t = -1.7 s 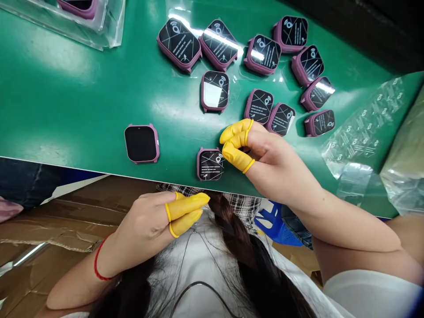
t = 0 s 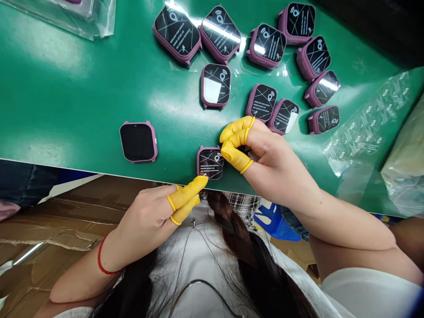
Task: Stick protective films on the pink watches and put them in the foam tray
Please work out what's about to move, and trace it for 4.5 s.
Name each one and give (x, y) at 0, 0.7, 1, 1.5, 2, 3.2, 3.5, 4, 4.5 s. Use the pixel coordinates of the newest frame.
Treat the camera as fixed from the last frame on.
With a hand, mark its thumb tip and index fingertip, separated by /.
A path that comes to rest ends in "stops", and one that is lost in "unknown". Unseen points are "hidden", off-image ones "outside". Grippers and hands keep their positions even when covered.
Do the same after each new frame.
pink watch: (210, 163) (210, 163) (210, 163) (210, 163) (224, 141) (230, 120) (231, 115) stops
clear sheet of protective films: hidden hidden hidden hidden (164, 212) (144, 201) (143, 196) (142, 194) (145, 190)
left hand: (196, 201)/(206, 187) (195, 201)/(204, 189) (193, 200)/(203, 187) (184, 215)/(198, 199) (151, 217)/(87, 164) (129, 201)/(134, 187) (130, 196)/(136, 176) (131, 195)/(132, 171) (131, 191)/(138, 168)
right hand: (223, 149)/(228, 161) (223, 149)/(227, 161) (223, 149)/(227, 161) (237, 174)/(236, 138) (221, 159)/(219, 124) (141, 121)/(152, 134) (143, 122)/(153, 135) stops

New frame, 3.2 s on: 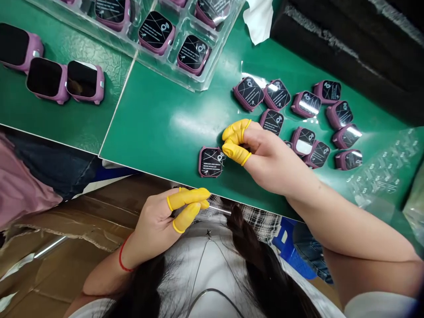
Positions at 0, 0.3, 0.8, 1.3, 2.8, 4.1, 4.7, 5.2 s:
pink watch: (211, 163) (211, 163) (211, 163) (211, 163) (210, 161) (272, 99) stops
pink watch: (85, 82) (85, 82) (85, 82) (85, 82) (85, 82) (131, 124) (252, 139) (238, 168)
pink watch: (47, 79) (47, 79) (47, 79) (47, 79) (47, 79) (14, 84) (213, 163) (208, 162)
clear sheet of protective films: (215, 208) (214, 204) (215, 203) (214, 200) (148, 201) outside (158, 226) (212, 224)
left hand: (199, 207)/(211, 196) (199, 203)/(212, 187) (199, 202)/(212, 184) (198, 199)/(211, 181) (129, 165)/(124, 143) (45, 105)/(46, 73) (206, 178)/(206, 169) (185, 217)/(174, 179)
right hand: (222, 147)/(229, 157) (220, 147)/(227, 158) (220, 147)/(226, 157) (220, 146)/(226, 156) (213, 179)/(213, 134) (137, 141)/(130, 109) (248, 157)/(255, 118) (267, 199)/(268, 177)

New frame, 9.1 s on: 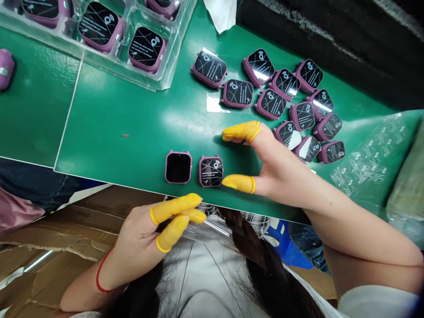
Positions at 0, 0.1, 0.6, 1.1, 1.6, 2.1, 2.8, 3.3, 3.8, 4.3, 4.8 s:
pink watch: (211, 171) (211, 171) (247, 142) (253, 122) stops
pink watch: (178, 167) (178, 167) (178, 167) (201, 179) (213, 185) stops
clear sheet of protective films: (209, 230) (196, 231) (187, 239) (204, 238) (212, 229) (217, 239) (216, 231) (217, 232) (218, 233) (217, 233) (215, 235)
left hand: (187, 215)/(202, 194) (174, 214)/(188, 196) (160, 222)/(166, 191) (168, 238)/(161, 193) (201, 228)/(187, 190) (199, 222)/(208, 211) (205, 220)/(216, 213) (206, 222)/(217, 215) (204, 222)/(219, 205) (203, 221)/(220, 204) (197, 226)/(215, 209)
right hand: (221, 181)/(220, 143) (217, 191)/(214, 142) (232, 162)/(238, 113) (197, 191)/(190, 155) (228, 214)/(225, 216) (234, 180)/(239, 185) (214, 172)/(225, 181) (211, 176)/(225, 182) (213, 174)/(226, 181) (212, 177)/(224, 181) (232, 183)/(225, 160)

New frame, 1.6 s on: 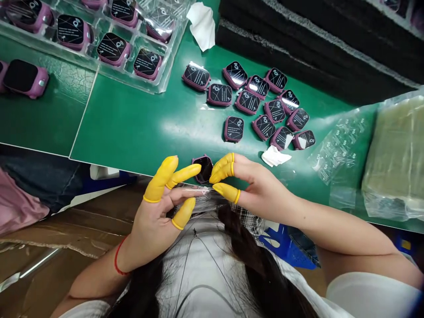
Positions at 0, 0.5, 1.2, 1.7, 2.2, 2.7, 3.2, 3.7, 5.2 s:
pink watch: (203, 169) (203, 169) (203, 169) (203, 169) (203, 169) (203, 169) (203, 169) (203, 169) (226, 186)
clear sheet of protective films: (202, 196) (208, 211) (208, 206) (208, 206) (209, 206) (208, 206) (206, 205) (208, 210) (237, 222)
left hand: (194, 200)/(179, 157) (193, 198)/(200, 190) (198, 198)/(207, 192) (199, 199)/(208, 193) (198, 200)/(210, 185) (196, 198)/(210, 182) (191, 201)/(205, 184) (185, 201)/(196, 183) (237, 203)/(220, 162)
right hand: (215, 187)/(213, 188) (218, 157)/(224, 162) (203, 155)/(213, 162) (200, 156)/(213, 163) (203, 156)/(214, 163) (201, 156)/(212, 163) (217, 161)/(211, 144) (214, 184)/(204, 144) (220, 195)/(214, 185)

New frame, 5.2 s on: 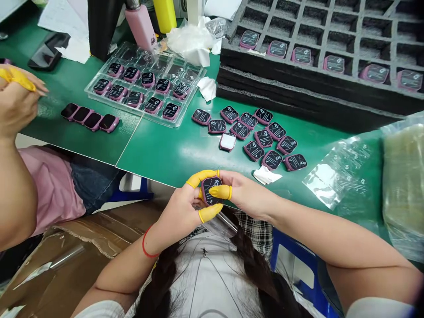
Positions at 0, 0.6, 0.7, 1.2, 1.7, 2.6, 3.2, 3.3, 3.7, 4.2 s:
pink watch: (212, 191) (212, 191) (206, 188) (203, 189) (203, 189) (206, 196) (206, 196) (205, 196) (207, 164) (202, 140)
clear sheet of protective films: (222, 223) (223, 225) (220, 224) (218, 223) (218, 225) (216, 229) (216, 231) (216, 231) (199, 215) (75, 182)
left hand: (222, 206)/(213, 175) (222, 206)/(211, 174) (217, 205)/(204, 172) (213, 208)/(204, 174) (214, 206)/(204, 173) (216, 213)/(209, 182) (215, 213)/(210, 182) (215, 214)/(210, 183) (192, 193)/(184, 164) (93, 146)/(98, 120)
right hand: (205, 195)/(203, 188) (208, 189)/(214, 189) (210, 189)/(219, 192) (207, 213)/(210, 199) (208, 203)/(208, 196) (216, 198)/(215, 195) (214, 199)/(213, 194) (215, 198)/(214, 195) (200, 160)/(202, 158) (135, 141)/(134, 122)

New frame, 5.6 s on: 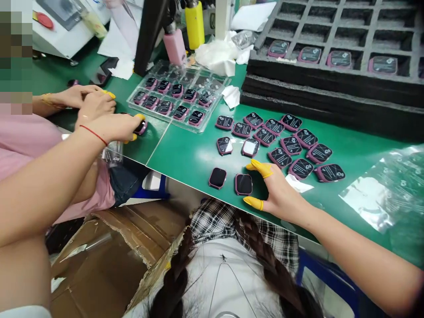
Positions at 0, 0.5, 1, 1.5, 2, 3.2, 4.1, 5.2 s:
pink watch: hidden (184, 167) (194, 168) stops
small white wipe: (298, 184) (298, 184) (298, 184) (266, 181) (239, 179) (263, 184) (264, 202) (268, 194)
clear sheet of protective films: hidden (140, 174) (205, 199) (232, 228) (231, 227) (228, 221) stops
right hand: (244, 195)/(244, 164) (243, 194)/(242, 166) (279, 185)/(275, 168) (276, 184)/(269, 179) (244, 187)/(242, 188) (269, 189)/(258, 189) (271, 206)/(261, 201) (273, 198)/(266, 195)

